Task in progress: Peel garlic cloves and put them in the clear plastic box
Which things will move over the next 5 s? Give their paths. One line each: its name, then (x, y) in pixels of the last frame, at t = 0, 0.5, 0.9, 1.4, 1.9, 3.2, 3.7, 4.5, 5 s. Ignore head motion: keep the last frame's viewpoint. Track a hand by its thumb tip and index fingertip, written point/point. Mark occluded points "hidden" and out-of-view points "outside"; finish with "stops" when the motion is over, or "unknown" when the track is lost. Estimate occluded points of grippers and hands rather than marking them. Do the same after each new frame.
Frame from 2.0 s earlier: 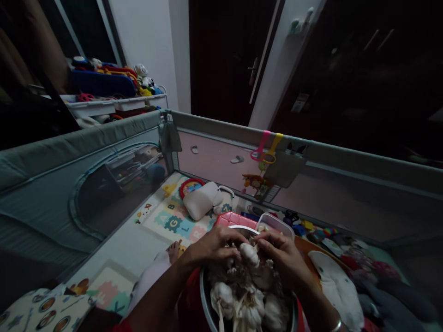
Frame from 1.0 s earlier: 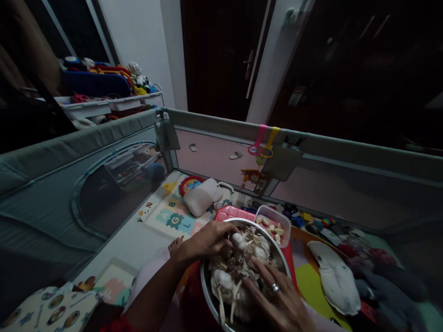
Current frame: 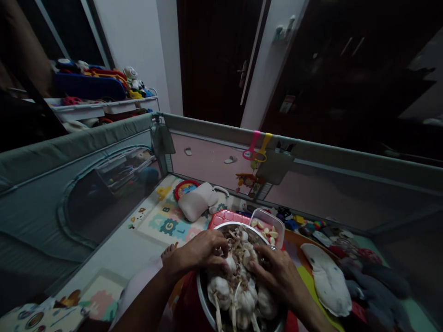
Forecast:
white garlic bulb: (248, 254) (259, 251) (268, 249) (271, 251) (260, 248) (255, 254) (260, 254) (246, 251) (255, 259)
left hand: (231, 270)/(227, 259) (236, 257)/(238, 250) (244, 242)/(255, 230) (245, 245)/(252, 244) (261, 260)/(266, 244) (262, 259)/(263, 241) (274, 259)/(272, 238) (255, 247)/(259, 243) (265, 257)/(269, 255)
right hand: (253, 261)/(251, 252) (267, 251)/(265, 251) (276, 250)/(273, 244) (280, 253)/(275, 245) (270, 257)/(263, 246) (262, 260)/(259, 237) (267, 262)/(254, 248) (283, 246)/(274, 243) (280, 253)/(273, 250)

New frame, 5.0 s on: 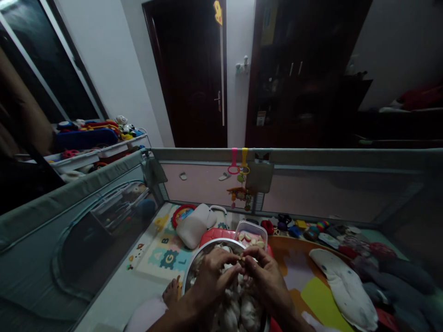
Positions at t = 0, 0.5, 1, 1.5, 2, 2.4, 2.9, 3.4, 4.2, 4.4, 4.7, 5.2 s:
white garlic bulb: (228, 268) (230, 271) (217, 269) (205, 267) (193, 265) stops
garlic clove: hidden hidden hidden hidden hidden (230, 260) (227, 260) (225, 263) (220, 268) (217, 264) (221, 264) (225, 264)
left hand: (237, 264)/(241, 262) (234, 266)/(241, 261) (235, 268)/(241, 268) (235, 269)/(241, 272) (222, 263)/(223, 263) (229, 264)/(227, 267) (223, 267)/(228, 252) (227, 266)/(226, 248) (223, 271)/(224, 252) (220, 263)/(221, 251) (219, 261)/(219, 262) (223, 266)/(224, 269)
right hand: (244, 257)/(244, 256) (239, 262)/(233, 262) (239, 265)/(236, 272) (239, 264)/(238, 273) (242, 264)/(237, 265) (237, 265)/(231, 269) (235, 268)/(228, 268) (234, 269)/(229, 274) (242, 253)/(240, 260) (236, 259)/(234, 266) (229, 267)/(224, 267) (231, 265)/(227, 268)

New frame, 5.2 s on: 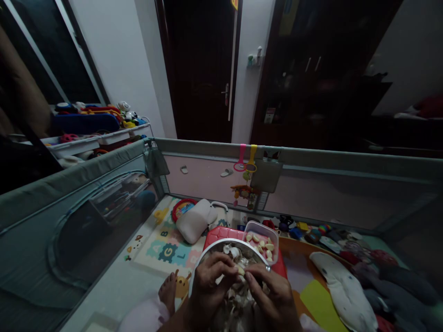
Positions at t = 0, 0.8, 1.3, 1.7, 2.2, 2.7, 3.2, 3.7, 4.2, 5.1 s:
left hand: (239, 274)/(240, 277) (236, 275)/(238, 268) (234, 269)/(235, 268) (232, 272)/(233, 270) (233, 279)/(236, 265) (233, 273)/(232, 258) (232, 270)/(239, 272) (228, 268)/(235, 275) (228, 268)/(233, 279) (232, 269)/(240, 266)
right hand: (247, 273)/(242, 275) (250, 263)/(249, 275) (245, 271)/(237, 267) (243, 272)/(237, 269) (247, 273)/(239, 273) (240, 274)/(238, 266) (241, 270)/(239, 273) (241, 275)/(238, 272) (237, 274)/(234, 269) (242, 272)/(240, 260)

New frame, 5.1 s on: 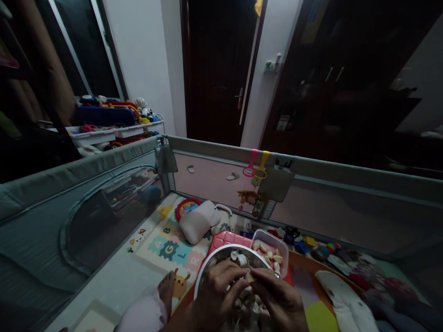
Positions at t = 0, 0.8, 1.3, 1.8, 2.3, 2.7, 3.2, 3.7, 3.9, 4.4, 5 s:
garlic clove: (249, 277) (252, 276) (249, 276) (250, 280) (250, 277) (258, 269) (254, 272) (248, 274) (247, 276) (260, 272) (260, 282)
left hand: (243, 278)/(251, 276) (249, 278)/(250, 282) (248, 284)/(253, 287) (244, 275)/(247, 287) (245, 281)/(251, 286) (229, 267)/(237, 275) (242, 279)/(250, 277) (247, 285)/(253, 288) (246, 285)/(250, 289) (232, 266)/(239, 275) (245, 280)/(257, 281)
right hand: (253, 283)/(251, 270) (254, 287)/(254, 274) (255, 285)/(249, 273) (252, 287)/(247, 279) (252, 287)/(250, 277) (259, 270)/(254, 263) (256, 282)/(254, 269) (252, 287)/(249, 276) (252, 287)/(247, 279) (260, 272)/(255, 265) (264, 291)/(263, 286)

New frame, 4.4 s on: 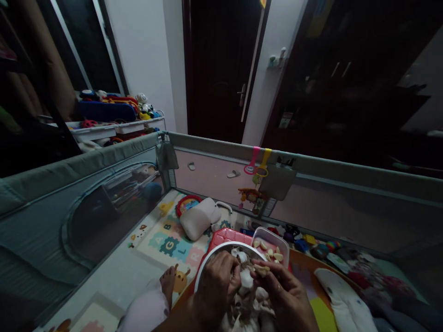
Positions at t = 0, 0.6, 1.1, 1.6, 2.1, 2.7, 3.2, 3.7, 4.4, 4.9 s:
garlic clove: (261, 270) (262, 280) (258, 289) (256, 291) (267, 272) (258, 285) (261, 283) (265, 266) (257, 273) (265, 271)
left hand: (233, 263)/(239, 273) (247, 278)/(258, 280) (255, 285)/(259, 278) (253, 291)/(265, 282) (250, 280)/(266, 275) (253, 283)/(259, 276) (249, 291)/(269, 281) (255, 285)/(264, 277) (251, 281)/(254, 294) (250, 277)/(249, 281)
right hand: (261, 271)/(256, 263) (266, 290)/(264, 285) (254, 297)/(260, 297) (254, 296)/(256, 297) (269, 267)/(261, 258) (253, 291)/(256, 288) (257, 285)/(262, 288) (270, 266)/(265, 259) (263, 268)/(261, 281) (271, 261)/(264, 271)

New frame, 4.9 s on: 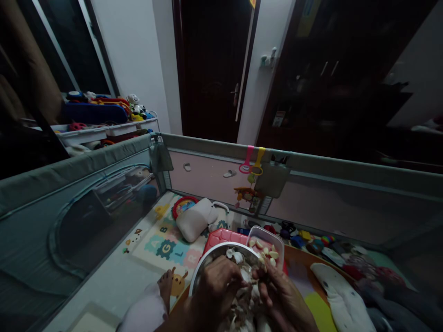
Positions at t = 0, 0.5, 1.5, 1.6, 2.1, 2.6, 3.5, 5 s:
white garlic bulb: hidden hidden (242, 281) (242, 281) (235, 282) (241, 272) (242, 275) (224, 291)
garlic clove: (259, 270) (245, 274) hidden hidden hidden hidden hidden hidden
left hand: (244, 277)/(243, 282) (242, 274)/(239, 285) (220, 272)/(242, 270) (220, 269)/(242, 266) (228, 282)/(237, 275) (237, 284)/(245, 258) (230, 263)/(241, 263) (230, 256)/(232, 268)
right hand: (264, 260)/(257, 270) (250, 275)/(247, 289) (263, 268)/(259, 261) (256, 289)/(243, 275) (247, 296)/(234, 271) (246, 276)/(239, 257) (251, 282)/(244, 257) (244, 270)/(241, 280)

